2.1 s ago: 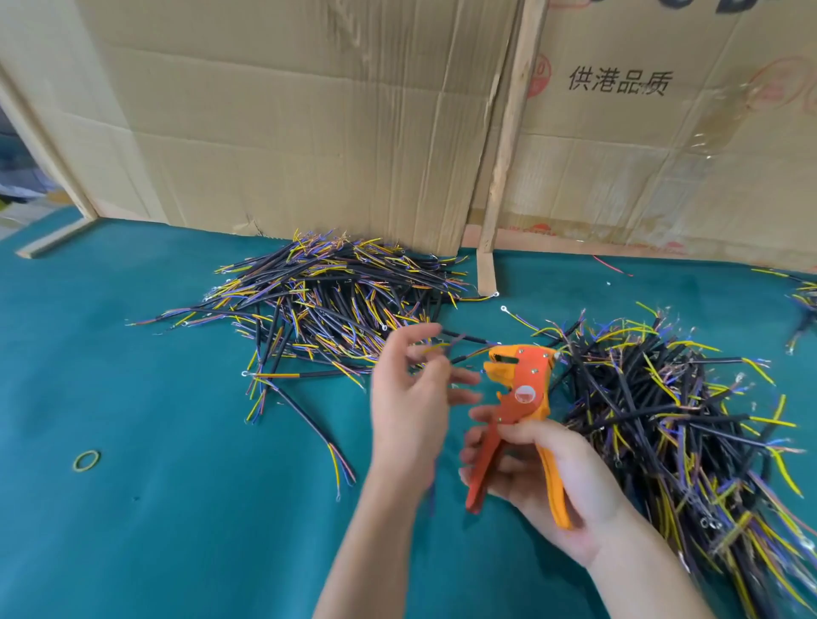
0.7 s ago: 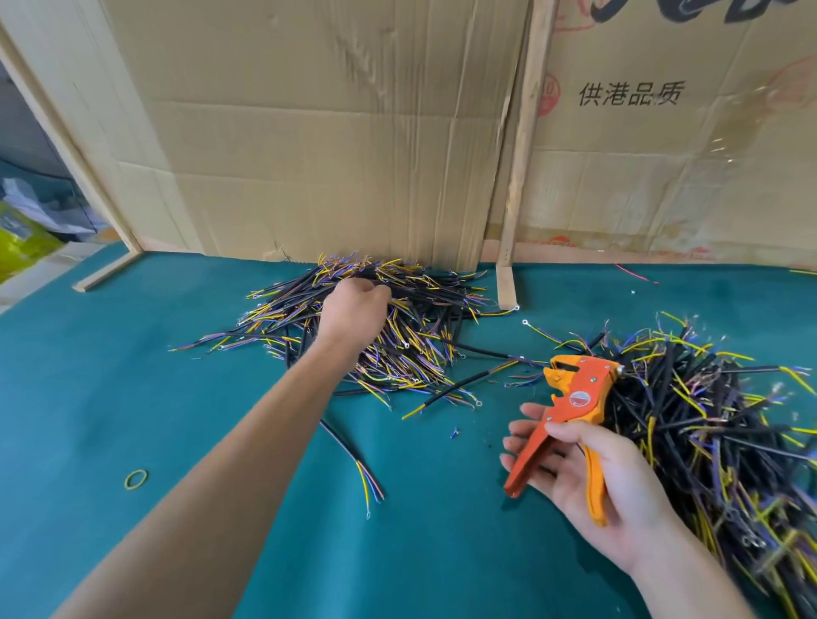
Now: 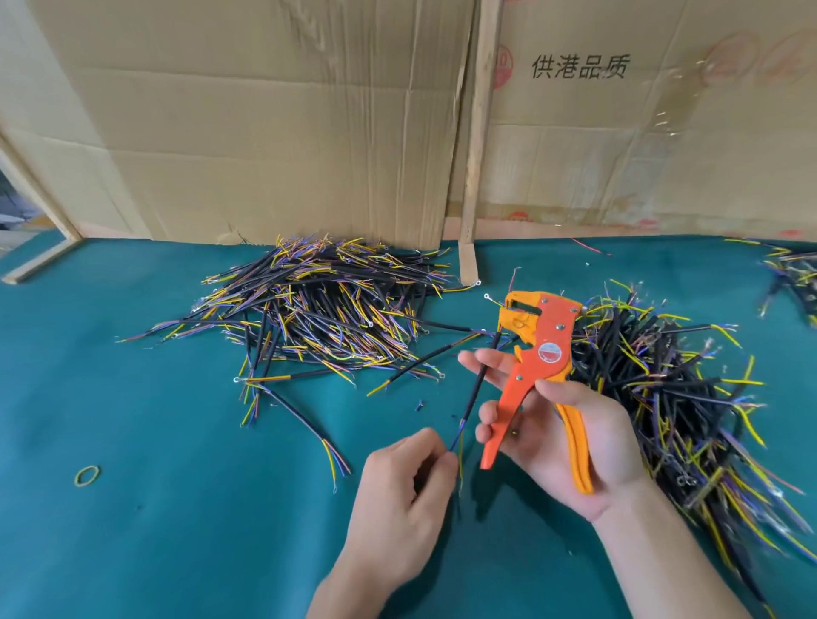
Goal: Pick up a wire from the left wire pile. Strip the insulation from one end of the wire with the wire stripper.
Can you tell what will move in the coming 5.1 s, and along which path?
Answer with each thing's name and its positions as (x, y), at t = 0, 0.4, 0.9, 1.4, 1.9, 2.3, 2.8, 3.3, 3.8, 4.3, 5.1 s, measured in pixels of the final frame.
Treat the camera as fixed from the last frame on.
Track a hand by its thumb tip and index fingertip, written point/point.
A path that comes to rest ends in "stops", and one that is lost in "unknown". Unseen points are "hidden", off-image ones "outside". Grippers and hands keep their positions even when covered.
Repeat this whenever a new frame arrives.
orange wire stripper: (545, 364) (574, 356) (581, 356) (606, 348) (606, 346) (525, 372) (502, 381) (503, 388) (504, 394) stops
black multi-core wire: (477, 387) (495, 385) (491, 379) (512, 369) (520, 377) (462, 405) (441, 414) (401, 409) stops
left hand: (451, 453)/(437, 482) (466, 463)/(481, 478) (453, 448)/(463, 447) (450, 453)/(454, 466) (422, 418)/(438, 426) (472, 329)/(489, 322) (443, 348)/(455, 350) (423, 354)/(438, 349) stops
right hand: (532, 381)/(470, 361) (561, 371)/(495, 342) (570, 368)/(500, 338) (600, 357)/(525, 321) (591, 363)/(520, 324) (476, 392)/(444, 371) (476, 405)/(431, 380) (471, 408)/(445, 394) (465, 417)/(448, 413) (471, 410)/(454, 418) (476, 416)/(459, 415)

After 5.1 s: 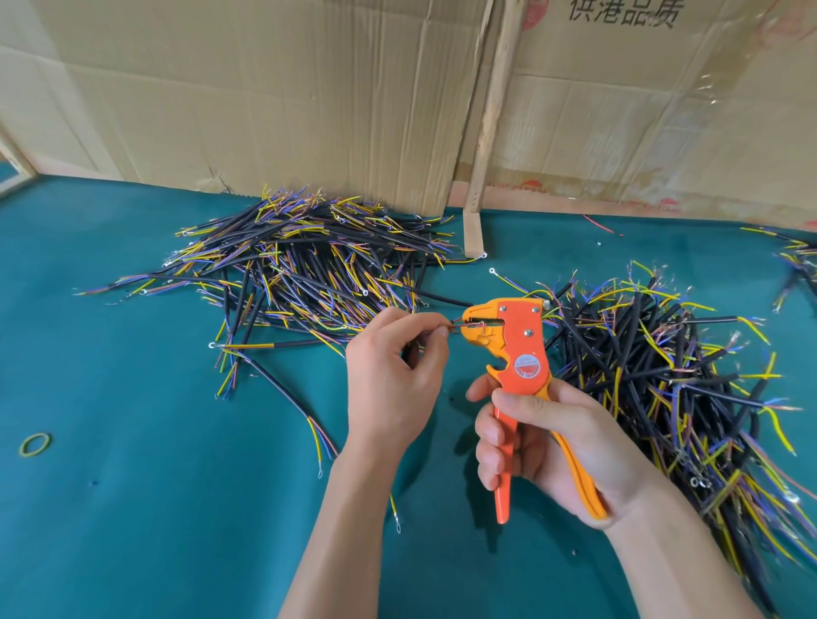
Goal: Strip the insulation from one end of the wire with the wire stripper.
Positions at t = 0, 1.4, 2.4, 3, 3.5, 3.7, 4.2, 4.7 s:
orange wire stripper: (526, 376) (567, 362) (525, 363) (524, 364) (523, 363) (533, 362) (537, 360) (513, 368)
black multi-core wire: (393, 387) (389, 378) (443, 388) (444, 401) (451, 414) (441, 423) (412, 393) (424, 395)
left hand: (432, 330)/(449, 328) (429, 339)/(419, 337) (467, 336)/(452, 341) (470, 342)/(475, 333) (473, 336)/(499, 379) (476, 384)/(489, 389) (449, 344)/(454, 343) (459, 348)/(454, 345)
right hand: (489, 404)/(465, 399) (525, 401)/(495, 370) (481, 399)/(468, 357) (484, 395)/(467, 358) (480, 396)/(469, 349) (491, 396)/(486, 347) (497, 389)/(486, 354) (474, 390)/(455, 362)

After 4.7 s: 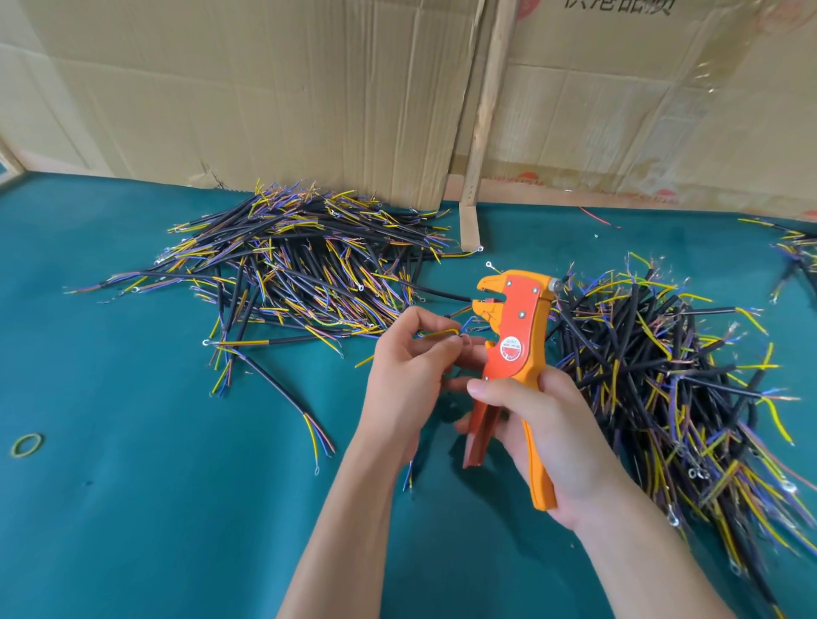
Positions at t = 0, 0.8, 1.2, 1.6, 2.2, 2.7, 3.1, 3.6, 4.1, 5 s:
orange wire stripper: (511, 361) (518, 359) (523, 366) (505, 379) (516, 381) (520, 379) (518, 382) (520, 380) (520, 380) (531, 364)
black multi-core wire: (421, 389) (426, 373) (391, 371) (385, 363) (391, 358) (392, 356) stops
left hand: (456, 342)/(450, 339) (464, 349)/(463, 347) (429, 331)/(429, 340) (427, 336)/(434, 337) (434, 344)/(440, 343) (435, 340)/(438, 341) (439, 342)/(443, 341) (438, 340)/(443, 339) (437, 342)/(444, 341) (429, 332)/(438, 328)
right hand: (471, 384)/(452, 356) (488, 378)/(461, 350) (495, 382)/(470, 360) (472, 404)/(450, 394) (475, 409)/(458, 408) (484, 415)/(464, 406) (479, 428)/(465, 410) (484, 427)/(468, 409) (481, 421)/(474, 409) (486, 399)/(477, 377)

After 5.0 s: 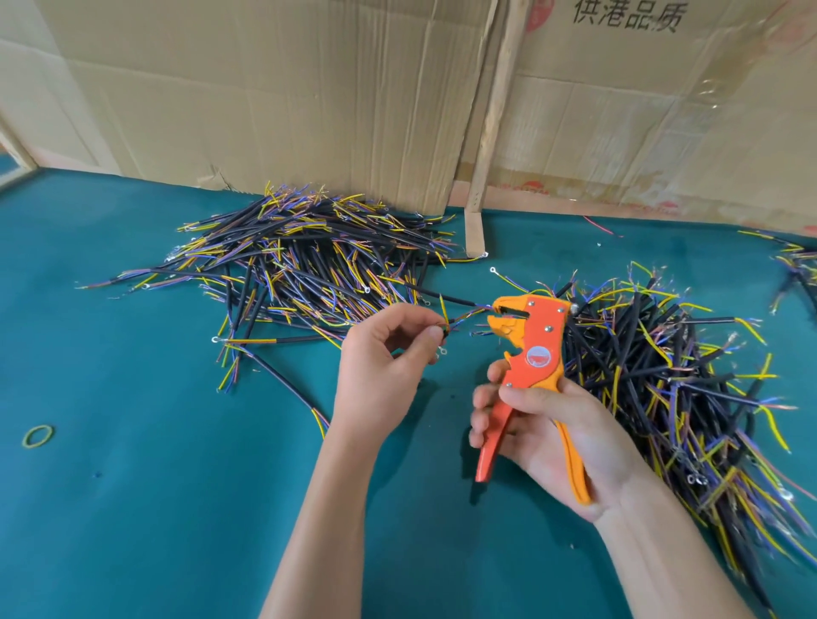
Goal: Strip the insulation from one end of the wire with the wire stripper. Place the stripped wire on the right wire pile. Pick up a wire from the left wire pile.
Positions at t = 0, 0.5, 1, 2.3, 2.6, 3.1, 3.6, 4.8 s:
orange wire stripper: (535, 368) (521, 369) (508, 370) (530, 365) (557, 354) (602, 348) (623, 343) (594, 351)
black multi-core wire: (401, 354) (525, 327) hidden hidden hidden hidden hidden hidden
black multi-core wire: hidden hidden hidden (432, 293) (482, 366) (508, 368) (513, 351) (483, 391)
left hand: (434, 335)/(444, 331) (534, 283)/(556, 254) (399, 254)/(386, 248) (436, 322)/(434, 337) (456, 398)/(477, 401) (441, 432)/(455, 449) (418, 414)/(424, 427) (470, 423)/(492, 411)

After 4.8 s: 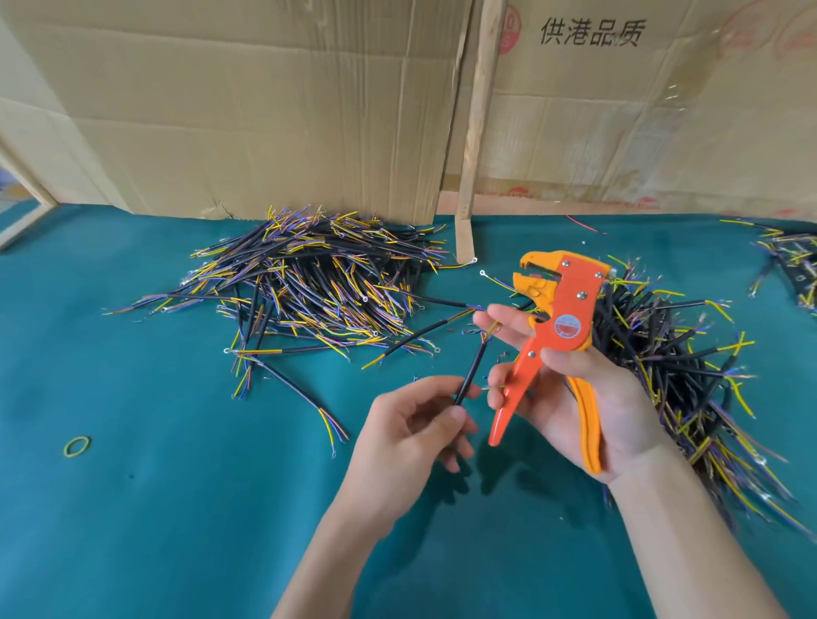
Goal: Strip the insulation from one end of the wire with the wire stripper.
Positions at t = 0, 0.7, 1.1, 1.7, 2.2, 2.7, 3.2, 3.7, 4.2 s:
orange wire stripper: (563, 337) (528, 351) (517, 355) (523, 351) (525, 352) (523, 352) (519, 353) (539, 347) (493, 376)
black multi-core wire: (468, 380) (449, 367) (437, 380) (428, 381) (418, 382) (411, 379) (409, 378) (393, 377) (383, 371)
left hand: (460, 410)/(478, 398) (463, 357)/(475, 318) (464, 360)/(461, 333) (440, 368)/(457, 321) (447, 360)/(453, 345) (444, 360)/(454, 348) (440, 354)/(451, 342) (423, 352)/(432, 346) (409, 346)/(418, 342)
right hand: (541, 358)/(488, 317) (502, 373)/(464, 342) (487, 378)/(457, 343) (489, 377)/(465, 342) (492, 375)/(469, 352) (496, 373)/(462, 354) (489, 375)/(462, 350) (509, 365)/(483, 338) (472, 418)/(439, 393)

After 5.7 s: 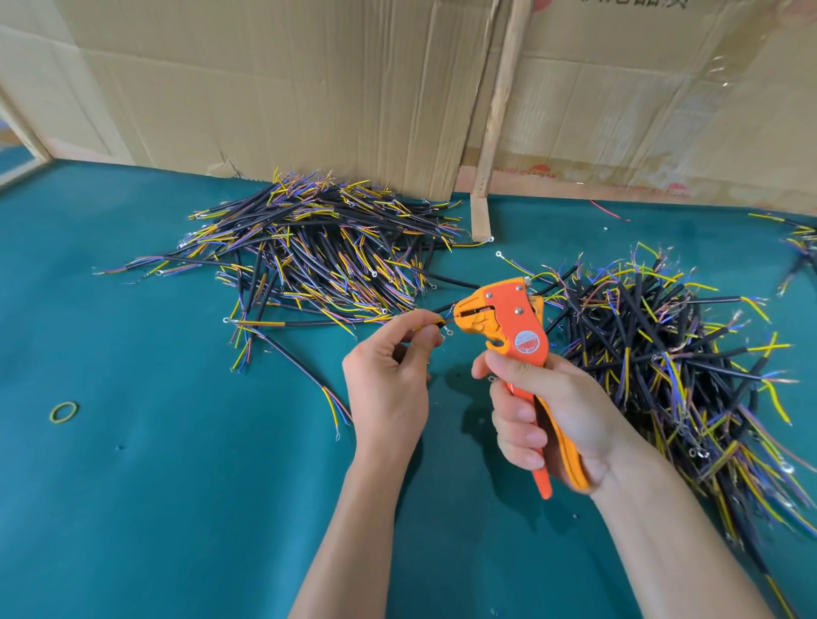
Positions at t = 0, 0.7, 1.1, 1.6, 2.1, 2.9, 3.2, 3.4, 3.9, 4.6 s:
orange wire stripper: (526, 354) (513, 356) (512, 360) (517, 360) (521, 354) (493, 360) (479, 372) (493, 364) (499, 362) (506, 365)
left hand: (427, 328)/(443, 318) (415, 326)/(432, 318) (418, 325)/(432, 316) (419, 327)/(435, 319) (425, 327)/(440, 318) (419, 325)/(421, 338) (429, 322)/(420, 340) (419, 327)/(433, 321) (416, 333)/(430, 329) (440, 342)/(444, 339)
right hand: (480, 363)/(475, 378) (496, 393)/(462, 366) (474, 398)/(459, 386) (479, 395)/(486, 396) (467, 376)/(506, 394) (459, 399)/(449, 382) (444, 410)/(437, 399) (458, 398)/(450, 386) (466, 392)/(455, 379) (477, 408)/(462, 392)

